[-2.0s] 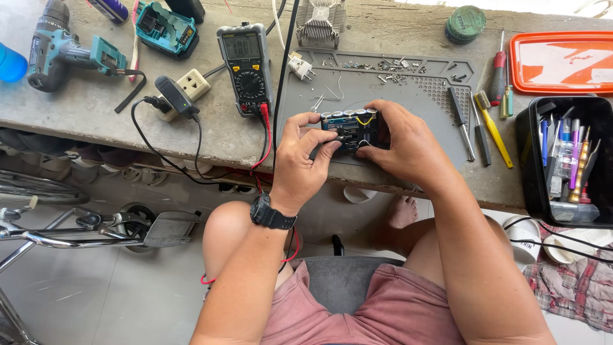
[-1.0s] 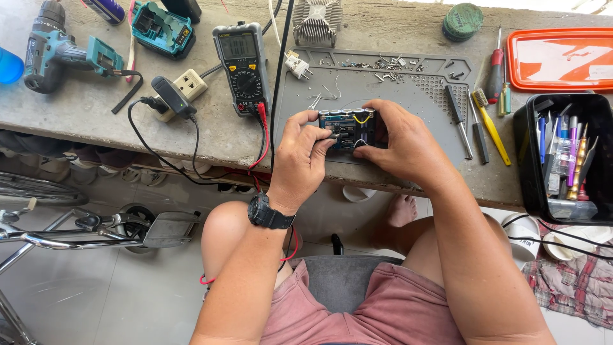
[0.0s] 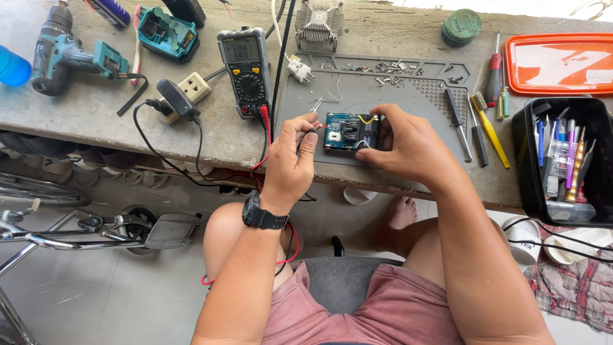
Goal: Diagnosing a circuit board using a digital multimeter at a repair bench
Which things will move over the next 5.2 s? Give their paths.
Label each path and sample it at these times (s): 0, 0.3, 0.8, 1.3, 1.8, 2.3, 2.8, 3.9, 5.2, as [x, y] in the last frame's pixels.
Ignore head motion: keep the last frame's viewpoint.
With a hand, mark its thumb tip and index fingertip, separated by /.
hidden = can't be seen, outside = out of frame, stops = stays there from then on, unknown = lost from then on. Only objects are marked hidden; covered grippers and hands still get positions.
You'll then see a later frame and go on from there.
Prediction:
red multimeter probe with lead: hidden hidden hidden hidden [240, 298] [313, 184] [360, 130] [333, 142] [391, 128]
black multimeter probe with lead: hidden hidden hidden hidden [225, 311] [343, 190] [389, 132] [355, 150] [303, 123]
left hand: [311, 134]/[312, 131] [322, 142]/[319, 139] [302, 218]/[299, 197] [212, 289]/[213, 272] [200, 251]/[205, 236] [299, 182]/[304, 168] [374, 135]/[380, 120] [343, 153]/[344, 137] [318, 129]/[321, 118]
right hand: [364, 156]/[373, 114] [372, 160]/[383, 111] [318, 180]/[315, 173] [256, 282]/[247, 273] [243, 308]/[233, 283] [327, 187]/[318, 179] [386, 139]/[370, 111] [347, 154]/[334, 134] [368, 132]/[373, 125]

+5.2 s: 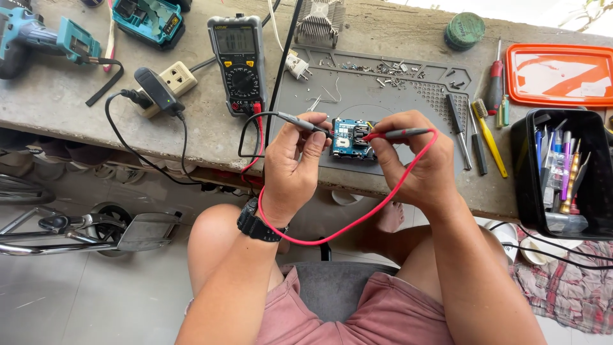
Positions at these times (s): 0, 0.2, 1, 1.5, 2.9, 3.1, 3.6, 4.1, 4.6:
red multimeter probe with lead: [397, 133] [405, 128] [422, 133] [419, 136] [401, 139] stops
black multimeter probe with lead: [303, 124] [308, 128] [332, 109] stops
left hand: [319, 131]/[323, 119] [323, 132]/[329, 118] [348, 119]/[351, 111] [345, 119]/[349, 114] stops
right hand: [373, 136]/[378, 130] [384, 129]/[387, 123] [402, 132]/[410, 126] [398, 137]/[405, 133] [382, 144]/[389, 137] stops

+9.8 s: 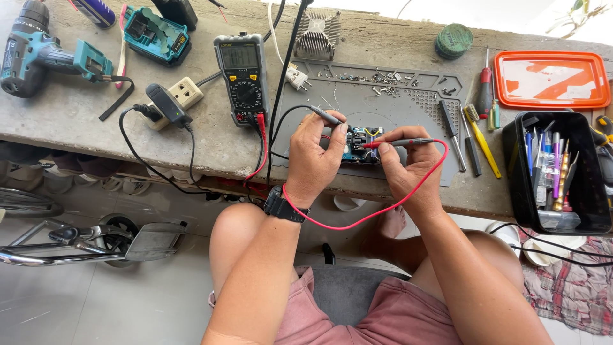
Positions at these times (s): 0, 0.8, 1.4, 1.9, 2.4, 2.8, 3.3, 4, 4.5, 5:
red multimeter probe with lead: [399, 143] [400, 142] [401, 141] [396, 158] [299, 176] [273, 212] [271, 249] [269, 285] hidden hidden
black multimeter probe with lead: [327, 116] [326, 115] [328, 117] [328, 161] [266, 194] [249, 199] hidden hidden hidden hidden
thin black power adapter cable: [192, 168] [192, 168] [192, 168] [192, 168] [192, 168] [192, 168] [192, 168] [192, 168] [204, 169] [233, 211]
left hand: [341, 124]/[345, 123] [342, 124]/[346, 123] [343, 125]/[346, 123] [347, 166]/[355, 162] [286, 179]/[294, 167] [252, 170]/[266, 170] [313, 251]/[318, 262] [212, 300]/[212, 292] [231, 192]/[234, 180] [180, 175]/[175, 166]
right hand: [384, 144]/[391, 140] [384, 143]/[390, 139] [387, 142]/[393, 138] [374, 163]/[374, 151] [304, 198]/[300, 162] [291, 205]/[277, 184] [305, 181]/[297, 182] [272, 219]/[262, 221] [254, 247]/[240, 240] [277, 254]/[280, 256]

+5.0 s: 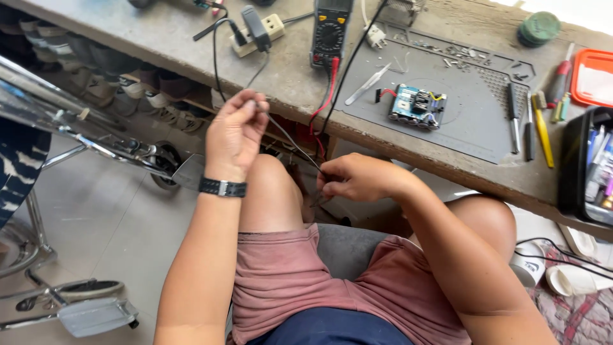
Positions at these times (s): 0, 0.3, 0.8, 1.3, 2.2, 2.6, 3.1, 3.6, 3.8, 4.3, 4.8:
thin black power adapter cable: [292, 143] [321, 120] [329, 140] [390, 122] [285, 157] stops
left hand: [254, 102]/[252, 92] [347, 170]/[345, 133] [253, 145]/[255, 104] [386, 127]/[387, 122] [401, 95]/[400, 97] [401, 97]/[398, 98] [404, 98]/[402, 99] [409, 95]/[404, 99] stops
right hand: [322, 190]/[323, 194] [340, 155]/[337, 164] [407, 128]/[399, 129] [412, 125]/[407, 117] [424, 122]/[435, 92] [425, 113]/[430, 91] stops

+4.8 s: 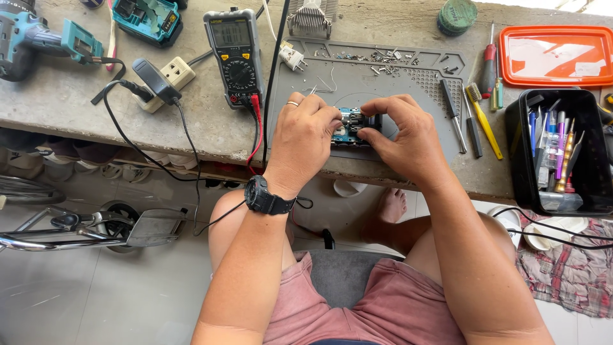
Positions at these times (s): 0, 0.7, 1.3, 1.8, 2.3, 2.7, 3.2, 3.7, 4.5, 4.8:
battery pack with blue circuit board: [355, 127] [355, 127] [355, 127] [356, 127] [356, 128] [360, 129] [378, 123] [383, 120] [384, 113] [389, 115]
thin black power adapter cable: [222, 216] [222, 218] [223, 217] [224, 216] [222, 218] [223, 218] [237, 214] [243, 212] stops
left hand: [340, 117]/[337, 120] [340, 119]/[337, 122] [341, 118]/[338, 120] [341, 118]/[338, 120] [341, 119]/[338, 121] [345, 126]/[341, 124] [360, 116]/[354, 123] [365, 110]/[363, 116] [367, 101]/[365, 108] [375, 103]/[372, 109]
right hand: [362, 130]/[365, 108] [362, 131]/[366, 109] [361, 130]/[364, 108] [360, 129]/[364, 108] [362, 132]/[366, 109] [372, 130]/[373, 106] [387, 121]/[388, 101] [392, 116]/[395, 97] [391, 103]/[396, 90] [398, 107]/[399, 93]

